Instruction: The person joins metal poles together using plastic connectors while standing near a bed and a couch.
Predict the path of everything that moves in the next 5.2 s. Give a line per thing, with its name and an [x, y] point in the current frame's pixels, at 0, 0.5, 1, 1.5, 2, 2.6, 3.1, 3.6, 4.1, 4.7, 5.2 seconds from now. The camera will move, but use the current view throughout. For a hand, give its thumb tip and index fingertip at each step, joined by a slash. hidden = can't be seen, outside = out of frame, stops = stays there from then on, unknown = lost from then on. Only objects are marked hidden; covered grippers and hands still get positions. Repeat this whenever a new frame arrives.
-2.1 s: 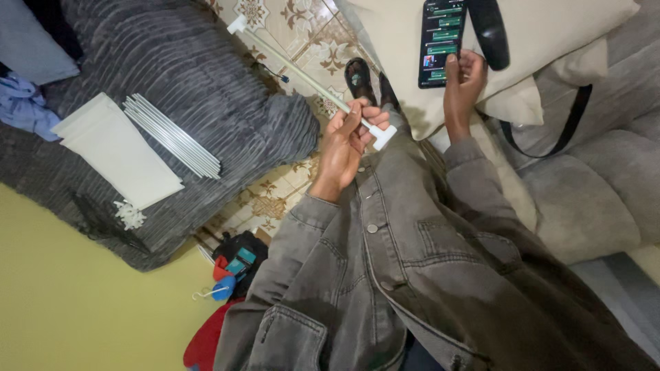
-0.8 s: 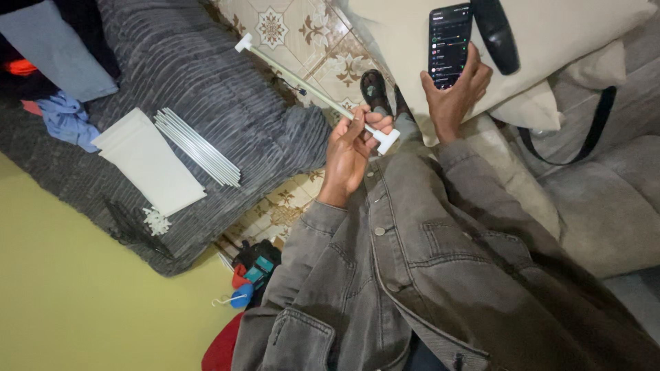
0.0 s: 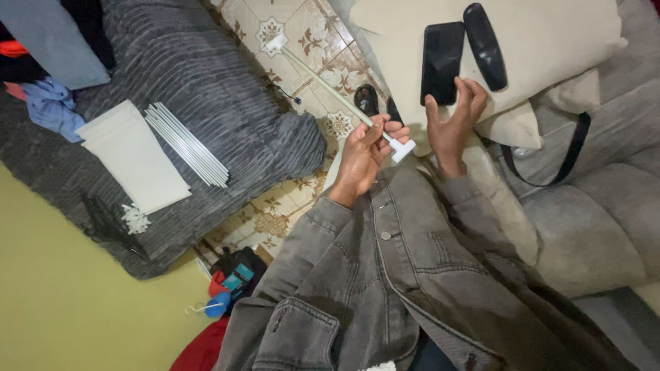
silver metal pole: [338, 97] [294, 124] [222, 209] [204, 266] [172, 301] [133, 326] [92, 346] [112, 363] outside [29, 370] [13, 359]
white plastic T-connector: [401, 149] [367, 167] [293, 222] [259, 276] [221, 292] [171, 294] [129, 325] [111, 352] [98, 340] [35, 352] [23, 351]
white plastic T-connector: [276, 44] [223, 90] [153, 212] [149, 275] [124, 326] [92, 369] outside outside outside outside outside
left hand: [375, 119]/[389, 118] [337, 145]/[349, 137] [260, 214]/[270, 202] [235, 278]/[241, 267] [196, 300]/[200, 287] [154, 311]/[156, 300] [105, 356]/[100, 333] [118, 351]/[117, 347] [88, 370]/[91, 365] [35, 360]/[45, 353] [15, 358]/[23, 355]
right hand: [429, 99]/[458, 77] [378, 122]/[374, 134] [292, 213]/[300, 219] [254, 275]/[256, 269] [213, 288]/[223, 293] [168, 292]/[172, 295] [126, 320]/[130, 328] [107, 345]/[115, 357] [94, 335]/[102, 343] [33, 357]/[39, 351] [16, 349]/[27, 350]

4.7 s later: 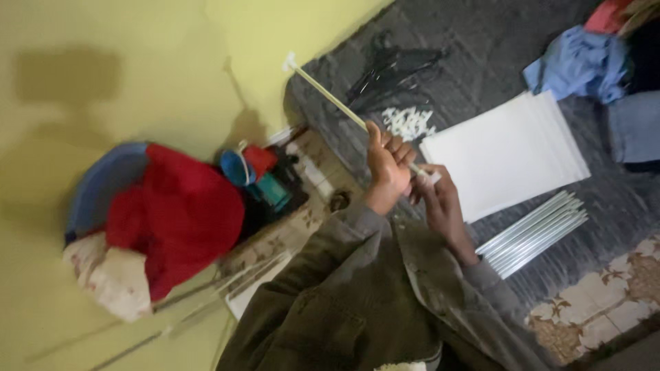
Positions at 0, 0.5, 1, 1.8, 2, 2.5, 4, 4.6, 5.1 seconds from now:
silver metal pole: [357, 120] [339, 49] [360, 16] [397, 50] [403, 66] [401, 52] outside outside outside
white plastic T-connector: [430, 177] [387, 105] [368, 94] [396, 159] [402, 176] [406, 172] [390, 106] [376, 77] [387, 122]
white plastic T-connector: [291, 63] outside hidden hidden hidden hidden outside outside outside
left hand: [364, 122]/[381, 147] [340, 51]/[352, 76] [357, 20]/[357, 46] [391, 66]/[390, 102] [401, 86]/[398, 120] [397, 75]/[398, 112] [405, 6]/[396, 43] [390, 5]/[383, 38] [398, 20]/[391, 57]
right hand: [424, 177]/[416, 171] [407, 111]/[387, 113] [381, 89]/[363, 90] [390, 154]/[383, 155] [394, 171]/[405, 170] [430, 180]/[389, 186] [380, 101]/[384, 102] [388, 82]/[348, 80] [374, 115]/[366, 116]

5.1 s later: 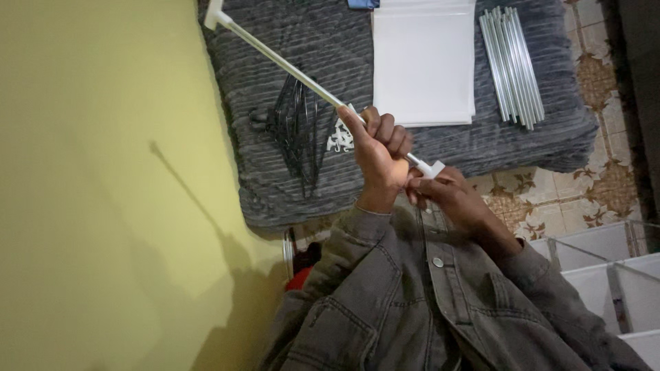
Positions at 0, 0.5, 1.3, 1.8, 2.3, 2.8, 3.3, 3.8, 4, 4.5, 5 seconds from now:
silver metal pole: [322, 93] [297, 109] [289, 123] [292, 135] [273, 132] [266, 141] [269, 152] [260, 160] [260, 159] [269, 164] [261, 164]
white plastic T-connector: [432, 170] [402, 177] [379, 184] [382, 183] [386, 179] [379, 187] [384, 188] [384, 198] [382, 188] [374, 193] [374, 194]
white plastic T-connector: [216, 13] [198, 44] [201, 65] [206, 94] [162, 89] [156, 99] [156, 120] [132, 127] [134, 130] [162, 139] [149, 139]
left hand: [338, 114]/[370, 137] [310, 126]/[342, 147] [296, 135]/[327, 151] [303, 128]/[318, 151] [298, 124]/[317, 155] [296, 133]/[310, 163] [298, 140]/[315, 168] [298, 151]/[312, 179] [296, 150]/[313, 177] [290, 149]/[306, 173] [289, 151]/[303, 177]
right hand: [417, 180]/[410, 188] [423, 172]/[389, 174] [369, 192]/[373, 171] [410, 171]/[374, 169] [400, 163]/[384, 191] [377, 192]/[373, 196] [378, 190]/[378, 177] [393, 188]/[371, 216] [385, 187]/[375, 203] [367, 200]/[365, 184] [383, 183]/[358, 210]

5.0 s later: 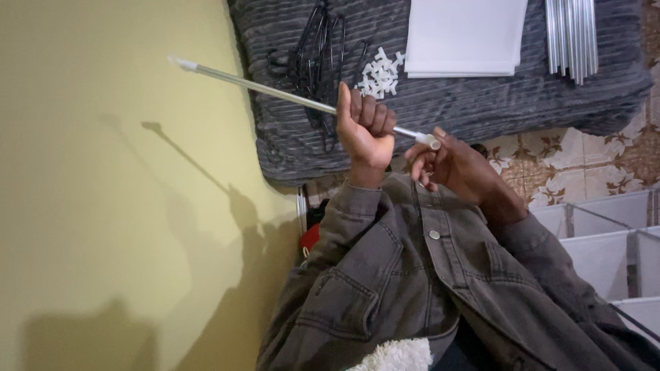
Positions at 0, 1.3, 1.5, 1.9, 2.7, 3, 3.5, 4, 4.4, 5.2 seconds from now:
silver metal pole: [306, 102] [313, 104] [311, 99] [320, 117] [302, 134] [298, 125] [348, 77] [426, 91] [483, 106] [520, 81]
white plastic T-connector: [430, 141] [432, 131] [433, 134] [422, 134] [384, 73] hidden hidden hidden hidden hidden
white plastic T-connector: [184, 64] [198, 77] [187, 62] [213, 95] [220, 130] [208, 109] [266, 28] [388, 55] [493, 80] [635, 96]
left hand: [339, 87]/[352, 119] [338, 84]/[353, 115] [343, 83]/[359, 115] [332, 98]/[348, 121] [313, 116]/[325, 135] [315, 109]/[328, 127] [368, 69]/[380, 84] [401, 52]/[422, 58] [497, 84]/[506, 74] [577, 103]/[580, 79]
right hand: [442, 129]/[409, 159] [449, 134]/[435, 109] [444, 122]/[414, 141] [419, 143]/[415, 130] [407, 77]/[396, 77] [403, 98]/[385, 105] [423, 119]/[416, 122] [465, 115]/[458, 116] [479, 105]/[462, 109] [633, 95]/[615, 94]

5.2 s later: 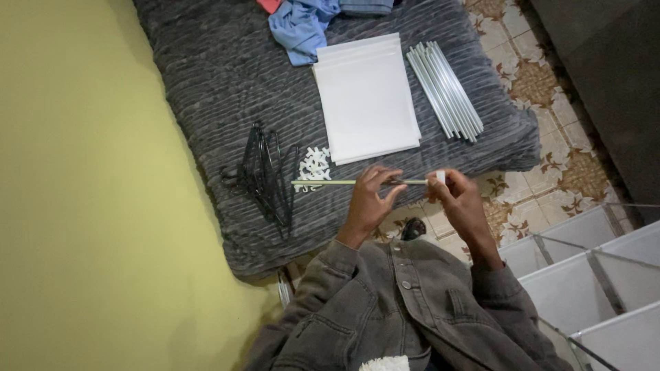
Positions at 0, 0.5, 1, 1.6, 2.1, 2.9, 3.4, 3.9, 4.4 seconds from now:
silver metal pole: [361, 182] [354, 155] [318, 180] [295, 155] [291, 179] [285, 189] [285, 194] [303, 199] [302, 190]
white plastic T-connector: [438, 179] [452, 171] [424, 185] [410, 192] [406, 199] [397, 209] [400, 211] [406, 215] [415, 213]
left hand: [405, 190]/[401, 173] [402, 177]/[409, 181] [398, 176]/[405, 179] [364, 156]/[371, 185] [345, 166]/[353, 190] [332, 173]/[342, 199] [337, 179]/[347, 206] [339, 182]/[349, 208] [349, 177]/[358, 203]
right hand: [434, 180]/[428, 178] [452, 168]/[441, 168] [432, 171]/[429, 183] [420, 189]/[417, 213] [411, 195]/[412, 227] [398, 219]/[393, 199] [410, 205]/[397, 228] [407, 223]/[397, 208] [422, 202]/[415, 232]

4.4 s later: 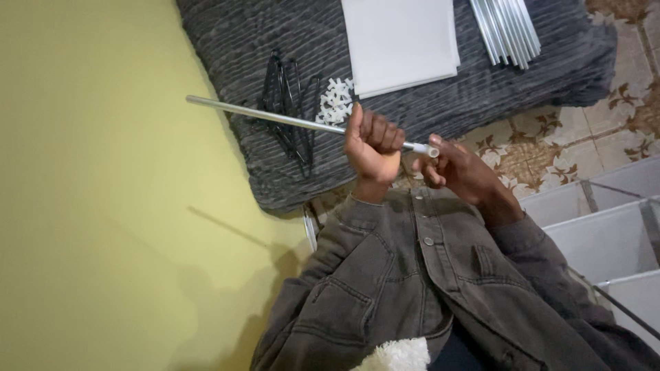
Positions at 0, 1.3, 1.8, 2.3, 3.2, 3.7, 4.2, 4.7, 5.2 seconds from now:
silver metal pole: [301, 123] [304, 116] [311, 117] [303, 114] [308, 119] [315, 123] [309, 121] [313, 132] [304, 136]
left hand: [352, 107]/[362, 137] [354, 103]/[363, 134] [355, 101]/[364, 132] [354, 102]/[361, 134] [364, 104]/[371, 137] [358, 107]/[364, 135] [366, 112]/[372, 143] [357, 113]/[366, 142] [356, 118]/[365, 148]
right hand: [436, 138]/[425, 171] [425, 152]/[419, 161] [448, 133]/[426, 156] [423, 147]/[421, 162] [441, 140]/[434, 161] [422, 156]/[419, 139] [451, 145]/[426, 165] [427, 159]/[423, 144] [436, 147]/[418, 169]

